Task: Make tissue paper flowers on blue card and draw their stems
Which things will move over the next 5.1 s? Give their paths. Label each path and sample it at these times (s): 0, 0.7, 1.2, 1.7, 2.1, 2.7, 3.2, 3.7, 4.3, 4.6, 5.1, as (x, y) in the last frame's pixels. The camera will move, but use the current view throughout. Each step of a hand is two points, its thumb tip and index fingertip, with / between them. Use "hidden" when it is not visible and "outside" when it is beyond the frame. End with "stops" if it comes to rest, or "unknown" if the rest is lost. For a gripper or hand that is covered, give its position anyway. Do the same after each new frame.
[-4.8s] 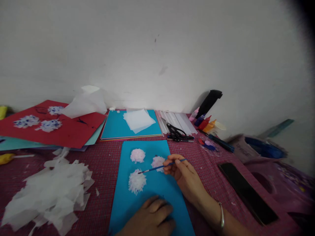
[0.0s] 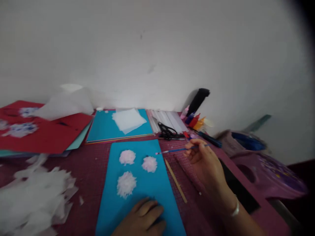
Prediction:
blue paintbrush: (180, 150) (152, 170) (146, 177) (148, 174) (145, 174) (146, 174) (151, 174) (154, 172) (149, 178) stops
right hand: (200, 144)/(193, 142) (165, 164)/(158, 163) (161, 169)/(153, 170) (161, 170)/(153, 170) (159, 170)/(150, 171) (159, 169)/(152, 169) (164, 165)/(157, 166) (166, 166)/(160, 166) (162, 169)/(155, 170) (161, 169)/(154, 170) (162, 172)/(156, 172)

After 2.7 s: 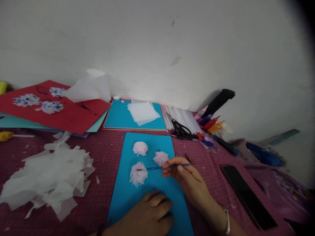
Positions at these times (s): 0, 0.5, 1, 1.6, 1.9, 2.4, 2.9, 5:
blue paintbrush: (164, 167) (168, 169) (172, 167) (166, 172) (165, 172) (165, 171) (163, 176) (201, 153)
right hand: (177, 165)/(169, 164) (182, 162)/(175, 162) (185, 163)/(178, 162) (179, 166)/(172, 165) (179, 166)/(172, 165) (178, 168)/(173, 167) (176, 178)/(172, 188) (215, 177)/(212, 166)

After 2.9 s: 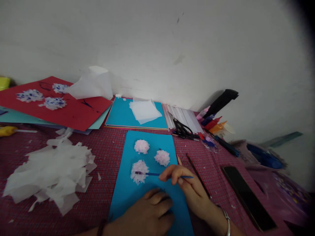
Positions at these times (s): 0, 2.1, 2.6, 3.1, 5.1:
blue paintbrush: (164, 175) (203, 154) stops
blue card with three tissue flowers: (150, 180) (150, 180) (150, 180) (150, 180) (153, 158)
right hand: (177, 177)/(174, 186) (216, 178)/(213, 166) (216, 179)/(214, 169) (214, 177)/(206, 168) (186, 158)/(178, 149)

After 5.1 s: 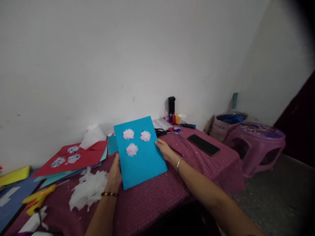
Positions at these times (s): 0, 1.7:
left hand: (122, 153)/(127, 152) (129, 156)/(130, 156)

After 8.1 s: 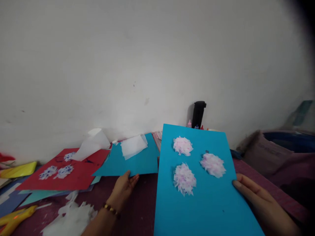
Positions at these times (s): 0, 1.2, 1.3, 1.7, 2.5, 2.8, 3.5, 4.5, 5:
blue card with three tissue flowers: (199, 184) (161, 219) (157, 221) (155, 216) (153, 227) (155, 231) (152, 224) stops
right hand: (230, 181)/(227, 179) (185, 211)/(190, 216) (182, 216)/(185, 222) (179, 214)/(180, 217) (174, 196)/(166, 193) (174, 197)/(167, 189) (169, 214)/(173, 225) (171, 215)/(173, 224) (172, 214)/(173, 220)

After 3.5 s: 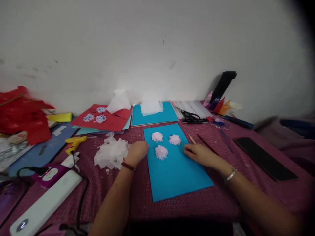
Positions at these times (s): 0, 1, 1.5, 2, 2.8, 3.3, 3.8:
wooden stick: (193, 141) (193, 141) (193, 141) (198, 147) (238, 132) (190, 127) (170, 137)
left hand: (150, 148)/(146, 148) (155, 143)/(155, 144) (155, 143)/(154, 144) (153, 140)/(149, 145) (172, 145)/(170, 152) unknown
right hand: (186, 151)/(188, 156) (187, 151)/(188, 156) (188, 151)/(188, 154) (199, 144)/(200, 146) (235, 125)/(230, 122) (185, 129)/(184, 132) (169, 139)/(166, 139)

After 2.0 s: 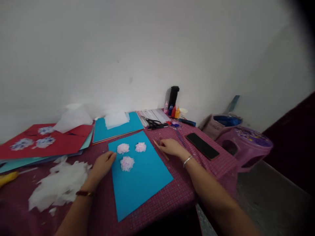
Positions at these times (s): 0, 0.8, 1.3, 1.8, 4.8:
wooden stick: (161, 149) (181, 131) (145, 133) (132, 146) (130, 147)
left hand: (117, 153)/(114, 160) (132, 153)/(131, 161) unknown
right hand: (160, 147)/(162, 148) (178, 126)/(176, 124) (141, 136)/(141, 138) (132, 148)/(129, 148) (131, 150)/(126, 152)

